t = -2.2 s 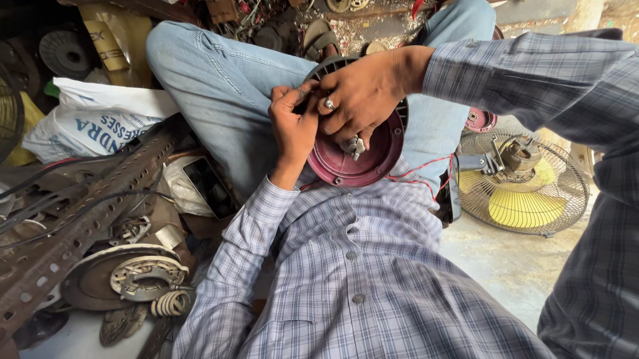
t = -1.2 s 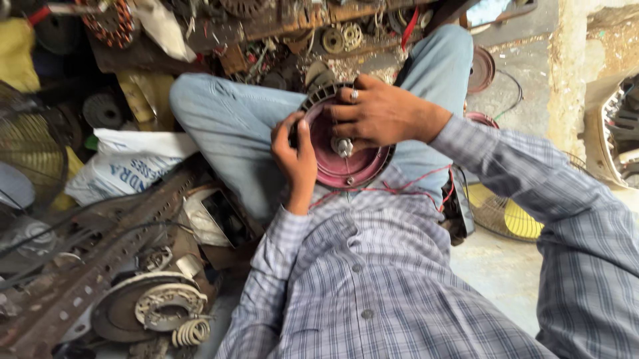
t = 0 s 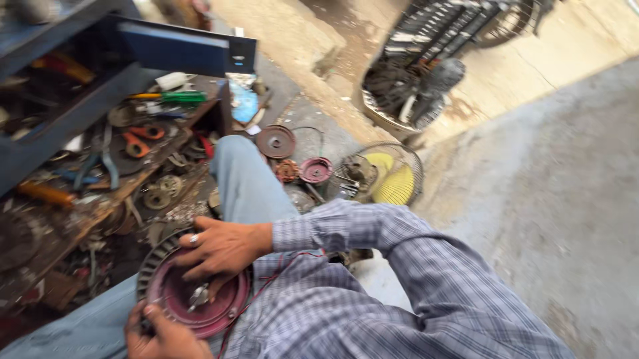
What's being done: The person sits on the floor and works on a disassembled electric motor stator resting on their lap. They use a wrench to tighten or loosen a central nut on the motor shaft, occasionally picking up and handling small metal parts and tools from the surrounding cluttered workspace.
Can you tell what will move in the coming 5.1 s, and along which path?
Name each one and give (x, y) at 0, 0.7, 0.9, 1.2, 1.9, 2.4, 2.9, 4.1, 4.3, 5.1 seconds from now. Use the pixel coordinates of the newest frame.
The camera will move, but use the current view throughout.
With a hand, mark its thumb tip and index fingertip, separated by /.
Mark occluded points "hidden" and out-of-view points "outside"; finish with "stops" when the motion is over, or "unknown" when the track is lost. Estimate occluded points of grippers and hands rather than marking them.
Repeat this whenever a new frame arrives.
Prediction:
fan motor with maroon end cover and black vented housing: (195, 282) (205, 283) (206, 282) (204, 279) (195, 274) (190, 276) (195, 266) stops
left hand: (153, 307)/(152, 302) (166, 260)/(162, 255) (165, 271)/(161, 270) (160, 303)/(159, 297) (161, 293)/(147, 284) (204, 279)/(195, 272) outside/(75, 337) (114, 253)/(116, 248) (120, 248)/(122, 244) (149, 238)/(145, 235)
right hand: (217, 300)/(186, 277) (221, 281)/(194, 274) (222, 278)/(197, 276) (224, 285)/(208, 272) (219, 277)/(210, 260) (212, 278)/(205, 264) (256, 218)/(242, 177) (187, 171)/(196, 183) (182, 167)/(187, 178) (168, 194)/(176, 198)

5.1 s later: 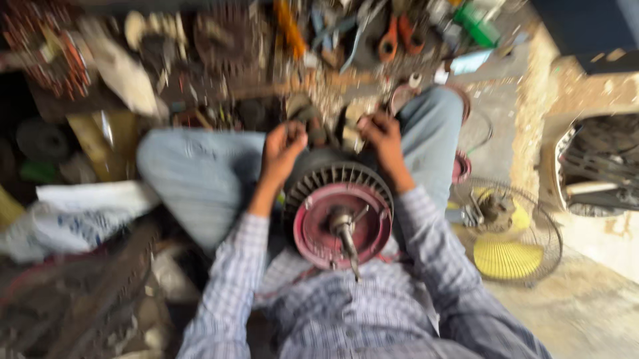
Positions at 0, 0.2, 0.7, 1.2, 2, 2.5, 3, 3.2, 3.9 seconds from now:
left hand: (308, 135)/(306, 128) (312, 135)/(311, 129) (314, 132)/(313, 126) (311, 150)/(318, 141) (307, 197)/(314, 179) (307, 197)/(313, 179) (294, 185)/(307, 165) (284, 162)/(300, 146) (305, 154)/(315, 141)
right hand: (356, 114)/(355, 120) (357, 114)/(355, 116) (336, 51)/(346, 43) (382, 123)/(372, 117) (333, 142)/(334, 135) unknown

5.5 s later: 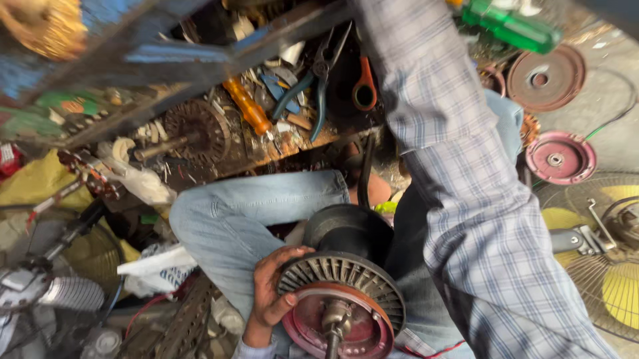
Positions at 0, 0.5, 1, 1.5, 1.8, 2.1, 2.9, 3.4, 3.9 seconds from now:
left hand: (292, 296)/(303, 252) (291, 295)/(303, 250) (290, 294)/(300, 250) (282, 294)/(290, 249) (281, 294)/(290, 250) (281, 291)/(288, 249) (289, 289)/(300, 247) (289, 289)/(300, 248) (294, 286)/(306, 244)

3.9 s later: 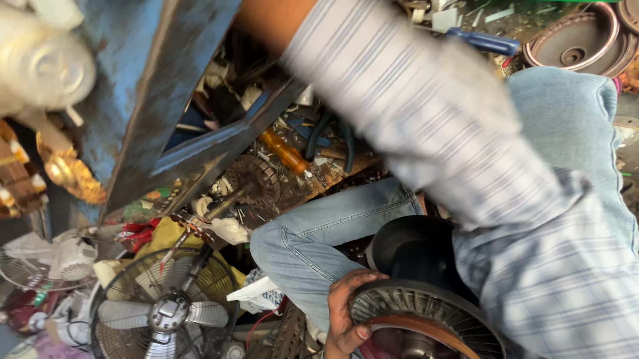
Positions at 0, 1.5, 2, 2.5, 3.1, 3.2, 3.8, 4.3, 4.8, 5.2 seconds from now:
fan motor with maroon end cover and black vented housing: (419, 317) (425, 326) (422, 324) (423, 334) outside outside (431, 358) outside outside outside
left hand: (366, 325)/(376, 274) (366, 332)/(382, 278) (366, 333)/(377, 279) (367, 326)/(378, 268) (364, 299)/(359, 255) (364, 302)/(360, 257) (356, 329)/(363, 274) (368, 338)/(375, 285) (391, 332)/(397, 286) (393, 315)/(395, 277)

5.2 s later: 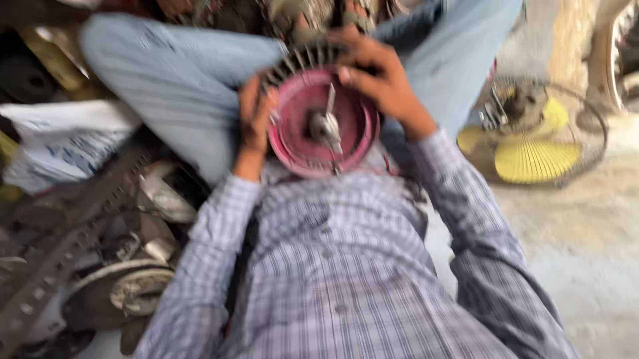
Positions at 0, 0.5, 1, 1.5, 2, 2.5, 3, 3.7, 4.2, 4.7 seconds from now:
fan motor with maroon end cover and black vented housing: (321, 115) (323, 112) (329, 103) (346, 81) (300, 91) (282, 111) (312, 109) (321, 104) (323, 105) (320, 93)
left hand: (270, 90)/(274, 68) (264, 63)/(270, 77) (298, 88)/(279, 56) (333, 106)/(316, 62) (237, 117)/(258, 70) (184, 155)/(207, 92) (339, 118)/(335, 96) (335, 121)/(330, 103) (330, 128)/(324, 95) outside
right hand: (344, 79)/(341, 72) (343, 63)/(340, 57) (386, 45)/(381, 43) (427, 13)/(419, 16) (389, 22)/(386, 11) (430, 62)/(432, 45) (344, 102)/(320, 80) (345, 112)/(343, 96) (334, 124)/(331, 93) (340, 118)/(322, 86)

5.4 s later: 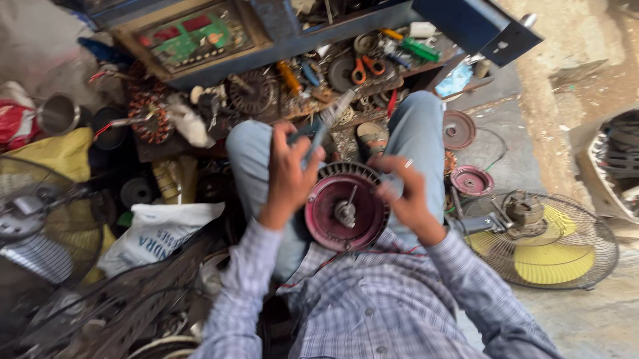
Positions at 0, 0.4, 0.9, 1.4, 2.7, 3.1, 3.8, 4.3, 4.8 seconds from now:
blue-handled long-nose pliers: (324, 122) (331, 226) (302, 251) (321, 236) (340, 221) (341, 223) (342, 223) (342, 223) (337, 218)
left hand: (323, 150)/(312, 147) (337, 252)/(320, 237) (297, 268)/(291, 260) (311, 251)/(301, 245) (320, 233)/(326, 205) (321, 235)/(328, 211) (318, 231)/(324, 223) (322, 220)/(321, 214) (320, 211)/(317, 211)
right hand: (377, 182)/(371, 162) (352, 205)/(348, 187) (353, 239)/(370, 200) (390, 220)/(402, 192) (361, 233)/(358, 207) (359, 236)/(353, 209) (364, 230)/(352, 192) (365, 223)/(353, 206) (354, 221)/(345, 204)

